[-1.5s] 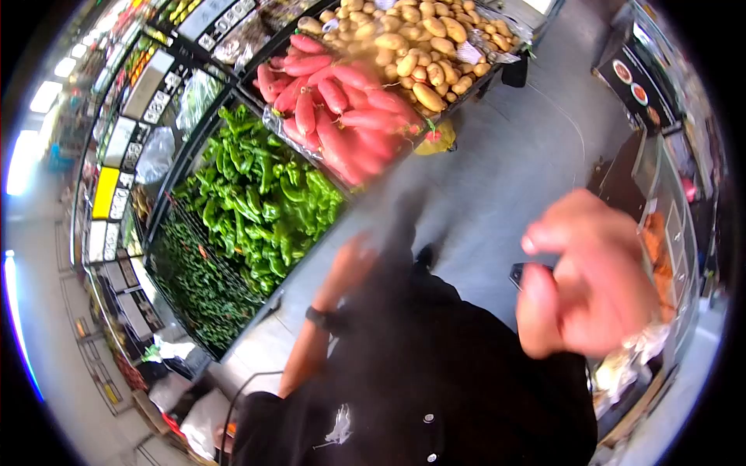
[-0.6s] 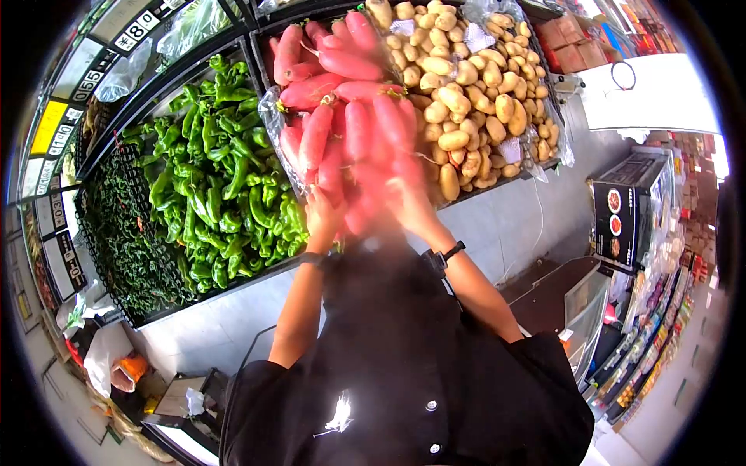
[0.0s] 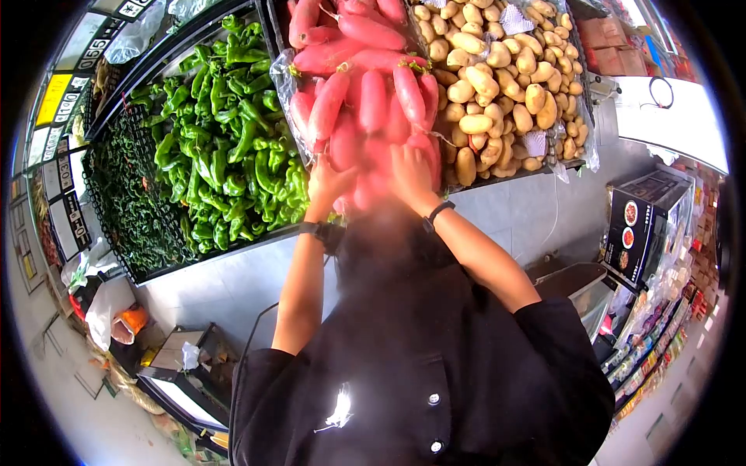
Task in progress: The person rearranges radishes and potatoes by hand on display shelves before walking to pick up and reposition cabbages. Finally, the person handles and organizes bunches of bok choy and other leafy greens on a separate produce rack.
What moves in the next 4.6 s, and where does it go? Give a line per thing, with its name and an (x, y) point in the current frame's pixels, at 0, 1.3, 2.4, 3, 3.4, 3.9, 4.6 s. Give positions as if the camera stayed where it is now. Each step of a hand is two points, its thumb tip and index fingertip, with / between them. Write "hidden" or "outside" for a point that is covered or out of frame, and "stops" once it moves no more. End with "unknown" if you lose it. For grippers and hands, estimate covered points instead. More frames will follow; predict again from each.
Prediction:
smooth red radish with thin root: (409, 94) (409, 94) (409, 94) (427, 93) (425, 100) (411, 102) (414, 107)
slender red radish: (343, 147) (341, 192) hidden hidden (336, 183) stops
oblong red radish: (372, 101) (372, 101) (345, 108) (344, 103) (344, 114) stops
long blemished red radish: (390, 1) (390, 1) (397, 11) (405, 20) stops
left hand: (357, 169)/(326, 154) (348, 201)/(343, 195) (334, 114)/(316, 105) (358, 121)/(326, 108) (419, 174)/(382, 152) (417, 212)/(400, 185) (387, 209)/(369, 192)
right hand: (382, 173)/(395, 148) (415, 143)/(422, 125) (404, 32)/(421, 19) (401, 102)/(422, 77) (428, 93)/(419, 80) (414, 114)/(424, 106) (421, 133)/(430, 119)

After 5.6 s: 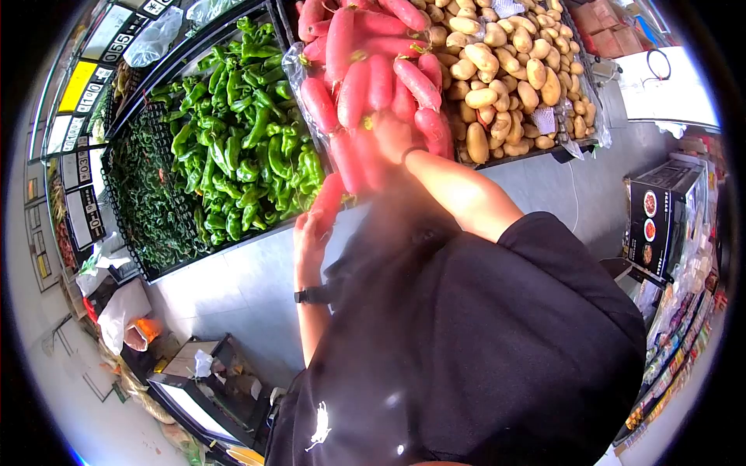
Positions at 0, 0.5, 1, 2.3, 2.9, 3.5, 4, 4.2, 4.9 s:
small red radish: hidden hidden hidden (427, 157) (397, 133) (421, 122) (441, 114) (450, 110) (447, 59)
slender red radish: (328, 200) (338, 182) (363, 172) (389, 150) (370, 152) hidden hidden hidden hidden
left hand: (317, 213)/(315, 211) (326, 192)/(330, 187) (349, 177)/(361, 173) (411, 150)/(395, 143) (381, 176)/(377, 171) (376, 162)/(372, 157) (375, 144)/(378, 141) (370, 128)/(367, 125) (367, 98)/(340, 85)
right hand: (381, 124)/(381, 122) (393, 153)/(394, 143) (394, 160)/(396, 148) (428, 157)/(438, 153) (393, 142)/(409, 130) (380, 151)/(394, 140) (403, 132)/(407, 126) (437, 103)/(449, 100) (440, 64)/(461, 51)

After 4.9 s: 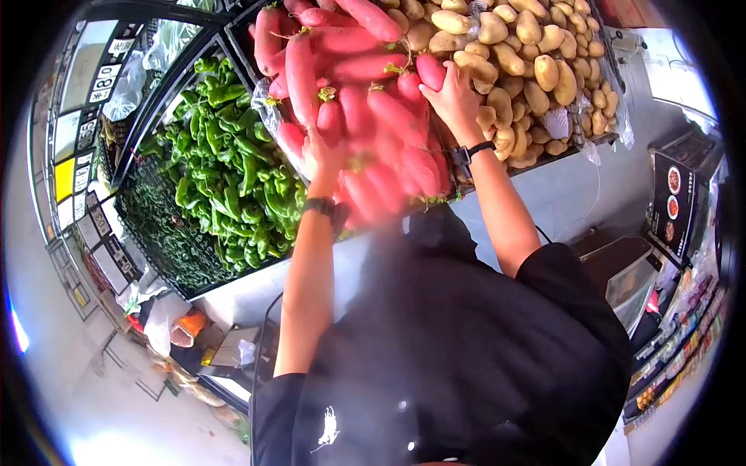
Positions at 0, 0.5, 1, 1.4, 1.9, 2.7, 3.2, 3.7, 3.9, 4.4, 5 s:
smooth red radish with thin root: (396, 116) (396, 116) (391, 112) (406, 123) (408, 101) stops
red radish with leafy stub: hidden hidden hidden hidden (360, 156) (360, 156) (377, 122) (375, 113) (372, 107) (365, 134) (376, 131)
oblong red radish: (330, 122) (353, 164) (371, 180) (369, 177) (358, 182) hidden hidden hidden hidden hidden hidden
left hand: (345, 140)/(315, 127) (376, 182)/(355, 171) (399, 187)/(371, 177) (397, 180)/(363, 169) (348, 194)/(357, 186) (360, 204)/(339, 191) (367, 145)/(339, 130) (367, 131)/(353, 131) (351, 154)/(345, 147) (359, 217)/(335, 210) (361, 218)/(329, 205)
right hand: (423, 86)/(448, 64) (428, 81)/(447, 62) (394, 136)/(402, 106) (403, 149)/(417, 131) (357, 212)/(369, 192) (377, 133)/(390, 121) (377, 120)/(384, 121) (373, 121)/(386, 100) (373, 109)/(389, 82) (369, 114)/(386, 92) (361, 115)/(377, 107)

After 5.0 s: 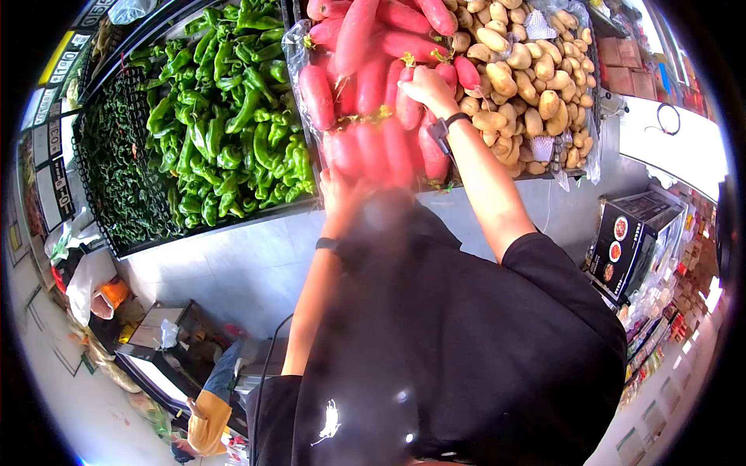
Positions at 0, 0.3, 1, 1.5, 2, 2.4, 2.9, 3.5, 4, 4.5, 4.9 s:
long tapered red radish: (354, 33) (354, 33) (354, 33) (359, 22) (384, 57) (379, 65) (384, 58) (385, 61) (386, 74) stops
small red radish: (467, 72) (467, 72) (469, 72) (476, 89) (428, 81) (404, 75) (351, 72) hidden hidden (354, 84) (354, 84)
plump red radish: (317, 98) (317, 98) (317, 98) (317, 98) (317, 98) (317, 98) (314, 86) (294, 86) (309, 102) (319, 91) (318, 87)
left hand: (368, 179)/(333, 161) (361, 177)/(328, 160) (367, 104)/(338, 81) (372, 51)/(337, 43) (407, 88)/(369, 84) (388, 95)/(364, 92) (341, 96)/(302, 93) (304, 97)/(291, 93) (295, 106)/(316, 87) (308, 89)/(327, 70) (324, 119)/(321, 92)
right hand: (399, 83)/(411, 82) (412, 75)/(422, 80) (465, 66)/(477, 76) (481, 87)/(475, 88) (431, 88)/(427, 87) (399, 83)/(410, 79) (347, 85)/(368, 73) (347, 88)/(360, 73) (338, 111)/(336, 89) (407, 129)/(406, 122) (432, 81)/(453, 82)

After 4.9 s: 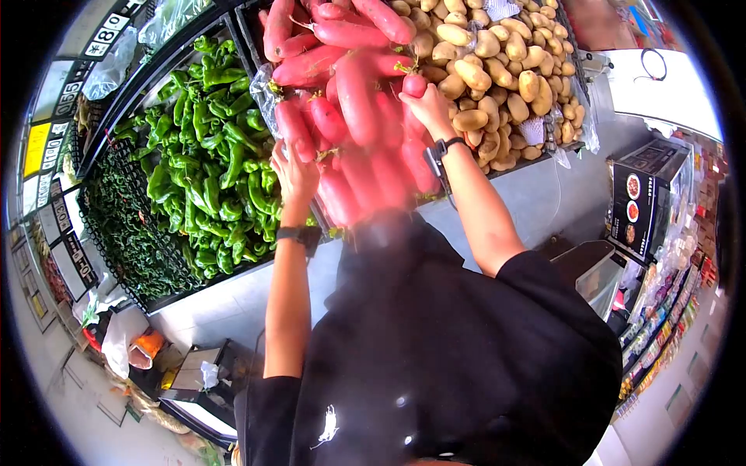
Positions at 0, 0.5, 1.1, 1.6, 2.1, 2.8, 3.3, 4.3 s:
smooth red radish with thin root: (414, 93) (433, 93) (433, 104) (421, 109) stops
long blemished red radish: (382, 17) (382, 17) (382, 17) (382, 17) (382, 17) (382, 17) (375, 8) (395, 52)
left hand: (306, 161)/(296, 136) (402, 162)/(399, 146) (437, 96)/(410, 93) (421, 146)/(392, 124) (331, 223)/(337, 223) (306, 288)/(305, 283) (333, 186)/(330, 181) (372, 84)/(355, 47)
right hand: (402, 95)/(424, 90) (429, 88)/(451, 79) (441, 135)/(461, 121) (423, 134)/(438, 120) (430, 166)/(444, 147) (421, 184)/(426, 179) (388, 42)/(406, 28) (398, 49)/(401, 34)

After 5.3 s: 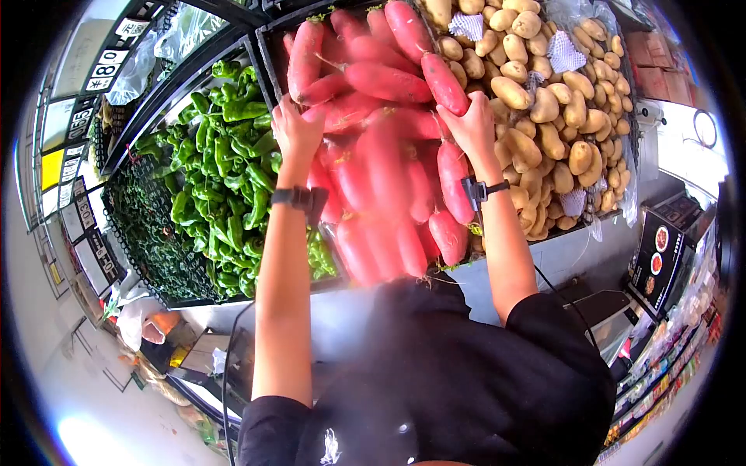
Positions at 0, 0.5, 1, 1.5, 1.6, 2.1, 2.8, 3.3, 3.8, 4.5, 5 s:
thick tapered red radish: (338, 113) (335, 115) (303, 139) (303, 152) (294, 160) (302, 124) (284, 103) (286, 106) (291, 114) stops
red radish with pointed tail: (387, 83) (378, 80) (374, 83) (374, 84) (374, 83) (374, 84) (393, 85) (378, 84) (364, 85) (363, 97) (349, 90)
short red radish: (323, 89) (323, 89) (323, 89) (323, 89) (323, 89) (323, 89) (320, 95) (323, 98) (324, 117) (324, 117) hidden
left hand: (323, 110)/(288, 95) (342, 129)/(315, 101) (302, 158)/(291, 169) (297, 182)/(273, 168) (285, 180)/(266, 153) (297, 106)/(283, 88) (296, 100)/(282, 114) (302, 102)/(281, 118) (320, 120)/(274, 108) (319, 137)/(282, 111) (314, 123)/(278, 104)
right hand: (440, 109)/(467, 98) (397, 100)/(398, 66) (395, 101)/(393, 73) (394, 103)/(391, 71) (394, 101)/(391, 69) (393, 102)/(391, 71) (322, 92)/(318, 86) (307, 88)/(323, 90) (383, 93)/(382, 78) (383, 76)/(361, 75) (344, 80)/(329, 79)

